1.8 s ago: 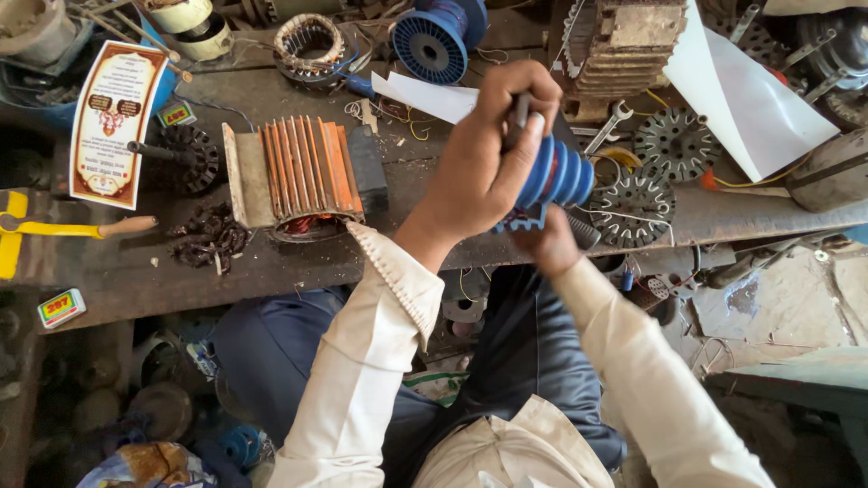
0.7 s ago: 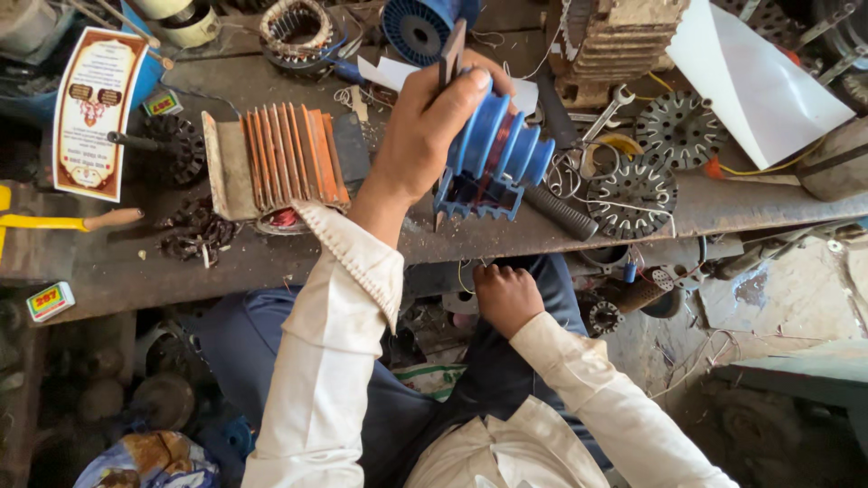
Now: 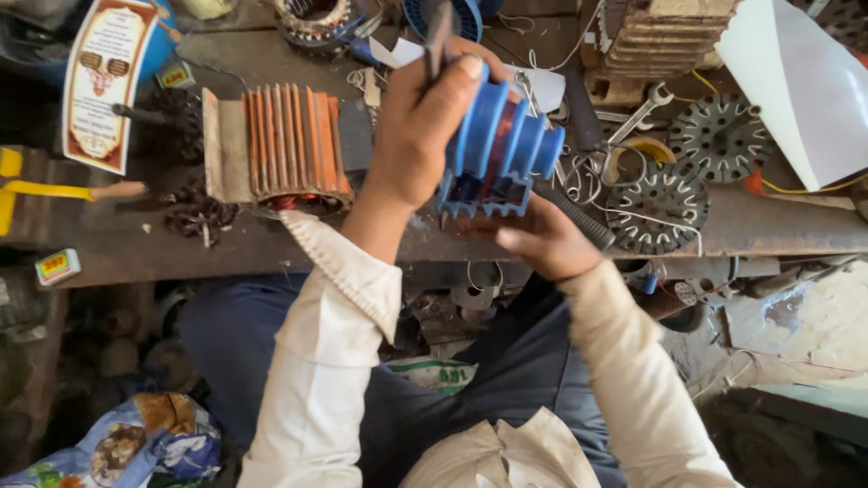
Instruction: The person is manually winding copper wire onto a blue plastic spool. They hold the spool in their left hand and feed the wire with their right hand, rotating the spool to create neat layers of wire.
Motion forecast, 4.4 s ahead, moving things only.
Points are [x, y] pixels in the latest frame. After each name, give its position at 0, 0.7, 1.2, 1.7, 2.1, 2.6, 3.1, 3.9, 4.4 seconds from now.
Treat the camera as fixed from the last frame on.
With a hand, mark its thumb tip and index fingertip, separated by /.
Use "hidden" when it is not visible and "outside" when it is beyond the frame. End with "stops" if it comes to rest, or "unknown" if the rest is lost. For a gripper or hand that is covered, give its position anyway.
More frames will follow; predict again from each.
blue stepped plastic winding spool: [499, 141] [504, 153] [511, 181] [485, 164] [489, 154] [512, 170] [504, 152] [550, 185] [530, 169]
thin copper wire: [502, 138] [502, 143] [520, 178] [509, 163] [508, 152] [517, 159] [526, 166] [548, 177] [500, 255]
left hand: [468, 71]/[495, 84] [467, 78]/[491, 90] [489, 123]/[498, 113] [456, 96]/[478, 101] [454, 78]/[475, 87] [498, 112]/[509, 107] [476, 84]/[496, 87] [524, 123]/[538, 115] [489, 95]/[506, 95]
right hand: [506, 241]/[486, 197] [494, 249]/[486, 230] [558, 182]/[560, 169] [527, 148]/[504, 144] [485, 254]/[487, 262] [552, 160]/[557, 141] [496, 222]/[488, 222] [599, 85]/[592, 74] [499, 323]/[490, 318]

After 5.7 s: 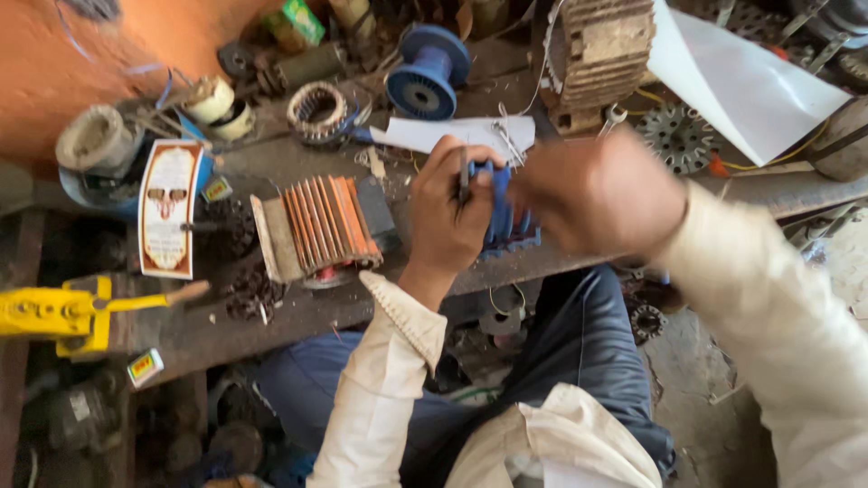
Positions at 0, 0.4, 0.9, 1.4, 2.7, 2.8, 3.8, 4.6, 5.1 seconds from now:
blue stepped plastic winding spool: [502, 206] [511, 211] [494, 179] [529, 205] [475, 163] [476, 167] [490, 172] [524, 197] [509, 196]
thin copper wire: hidden [514, 211] [493, 174] [529, 199] [471, 175] [471, 177] [494, 186] [523, 193] [512, 196]
left hand: [490, 167]/[494, 163] [484, 172]/[497, 165] [447, 137]/[459, 134] [495, 163]/[508, 167] [451, 116]/[419, 112] [449, 121]/[419, 115] [463, 112]/[447, 133] [507, 149]/[487, 148] [498, 147]/[481, 139]
right hand: [524, 204]/[526, 196] [512, 225]/[507, 211] [519, 361]/[502, 327] [530, 201]/[533, 195] [505, 333]/[513, 314] [502, 334]/[507, 308] [502, 246]/[494, 231] [539, 154]/[542, 152] [517, 174]/[507, 158]

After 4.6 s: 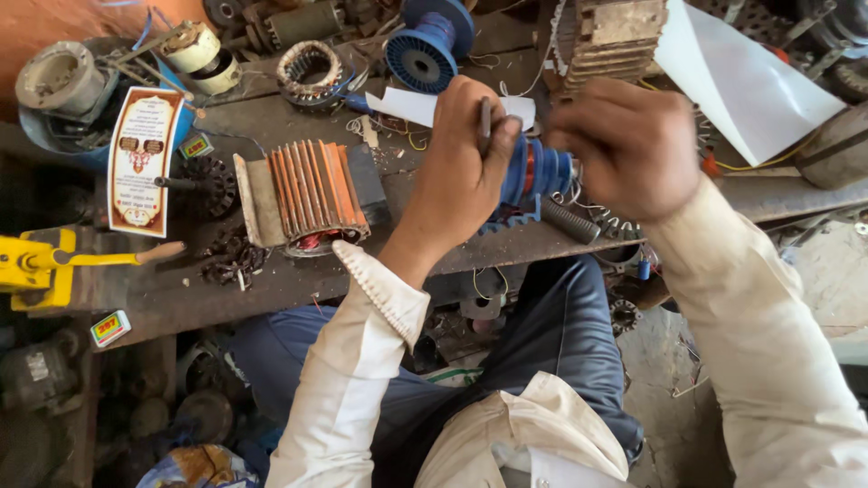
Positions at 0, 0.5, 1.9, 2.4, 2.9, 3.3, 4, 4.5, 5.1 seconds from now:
blue stepped plastic winding spool: [529, 174] [516, 170] [504, 166] [499, 184] [510, 173] [505, 167] [510, 187] [516, 202] [508, 195]
thin copper wire: [529, 169] [512, 175] [505, 162] [511, 185] [493, 239] [506, 170] [511, 179] [532, 191] [509, 177]
left hand: [515, 120]/[494, 119] [509, 115]/[490, 106] [477, 77]/[475, 118] [484, 107]/[484, 139] [487, 64]/[492, 106] [473, 59]/[494, 81] [490, 87]/[495, 124] [528, 108]/[509, 144] [491, 94]/[495, 130]
right hand: [550, 128]/[553, 126] [518, 153]/[510, 135] [521, 294]/[508, 271] [496, 173]/[489, 164] [495, 278]/[498, 290] [533, 359]/[520, 329] [504, 252]/[498, 266] [580, 201]/[558, 205] [496, 232]/[495, 239]

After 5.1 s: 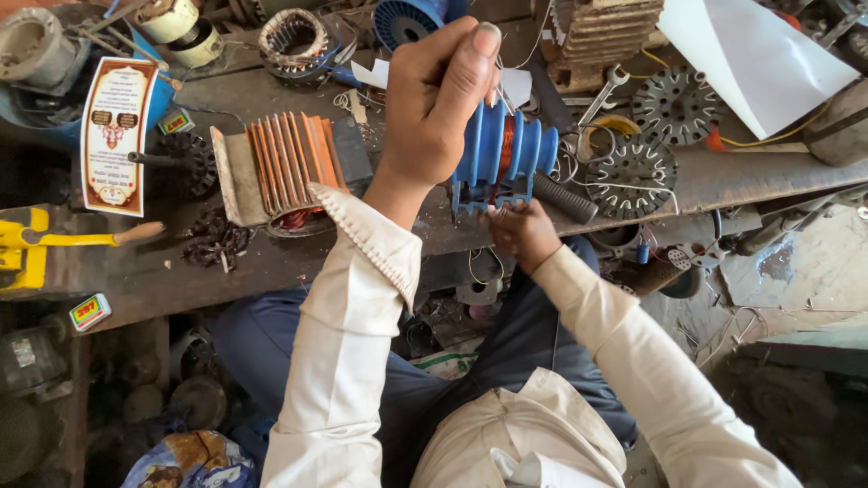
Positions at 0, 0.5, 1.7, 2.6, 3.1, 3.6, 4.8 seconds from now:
blue stepped plastic winding spool: [502, 155] [519, 143] [512, 131] [535, 160] [543, 158] [559, 180] [553, 167]
thin copper wire: [506, 152] [522, 138] [490, 249] [528, 146] [547, 150] [558, 164] [554, 156]
left hand: [482, 38]/[488, 85] [501, 29]/[490, 78] outside/[488, 52] [542, 38]/[530, 91] [549, 38]/[527, 93] [594, 73]/[552, 118] [576, 57]/[550, 106]
right hand: [493, 209]/[491, 217] [543, 253]/[532, 233] [487, 333]/[469, 323] [489, 223]/[490, 213] [585, 242]/[568, 242] [520, 173]/[516, 148] [504, 202]/[498, 206]

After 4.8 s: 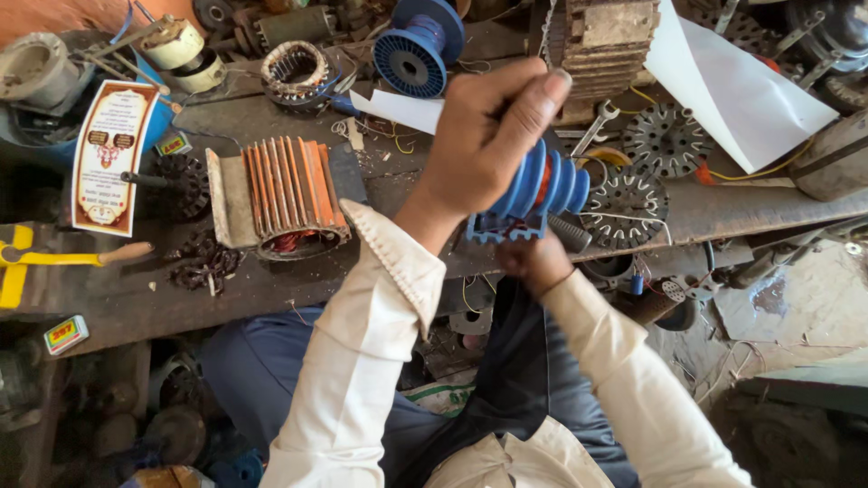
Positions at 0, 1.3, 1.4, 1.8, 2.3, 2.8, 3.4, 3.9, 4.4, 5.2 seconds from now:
blue stepped plastic winding spool: [536, 187] [512, 170] [508, 166] [494, 156] [499, 155] [534, 166] [540, 198] [520, 158] [567, 212] [538, 162]
thin copper wire: [544, 182] [512, 171] [507, 167] [482, 170] [483, 168] [532, 158] [527, 192] [506, 301] [559, 204] [505, 277]
left hand: [555, 83]/[533, 129] [493, 67]/[493, 115] [479, 61]/[481, 112] [451, 32]/[450, 94] [460, 22]/[467, 84] [513, 57]/[508, 105] [543, 105]/[530, 142] [489, 46]/[483, 106] [591, 130]/[557, 163] [519, 36]/[524, 78]
right hand: [496, 226]/[490, 229] [507, 282]/[501, 280] [505, 294]/[499, 276] [502, 246]/[504, 226] [492, 279]/[487, 240] [575, 333]/[560, 323] [519, 172]/[507, 168] [520, 385]/[504, 340] [575, 136]/[569, 128] [509, 376]/[498, 342]

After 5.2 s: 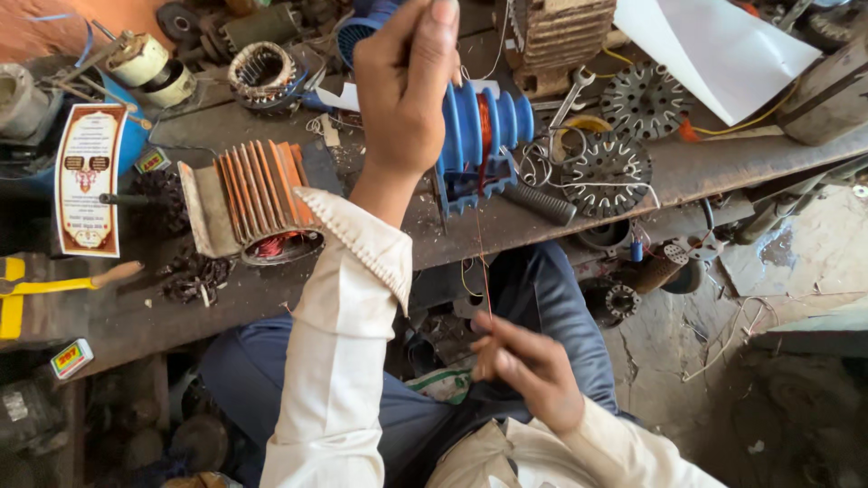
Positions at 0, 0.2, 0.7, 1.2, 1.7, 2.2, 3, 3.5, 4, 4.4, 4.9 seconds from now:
blue stepped plastic winding spool: [481, 134] [476, 143] [488, 163] [488, 147] [485, 132] [499, 160] [490, 152] [482, 157] [490, 136] [503, 156] [523, 150]
thin copper wire: [483, 258] [508, 284] [500, 158] [496, 148] [514, 289] [505, 161] [496, 147] [499, 160] [475, 242] [504, 151] [502, 154]
left hand: [438, 9]/[457, 52] [432, 13]/[448, 60] [474, 59]/[469, 108] [461, 26]/[479, 64] [445, 5]/[472, 41] [484, 48]/[480, 104] [461, 44]/[469, 95] [459, 48]/[461, 103] [455, 20]/[474, 42] [483, 41]/[481, 88] [487, 51]/[505, 59]
right hand: [496, 354]/[483, 323] [535, 365]/[520, 323] [495, 92]/[494, 78] [477, 237]/[486, 252] [529, 362]/[517, 340] [494, 143]/[488, 135] [527, 205]/[523, 198] [505, 197]/[498, 189] [477, 338]/[462, 299] [547, 227]/[547, 218] [526, 144]/[512, 132]

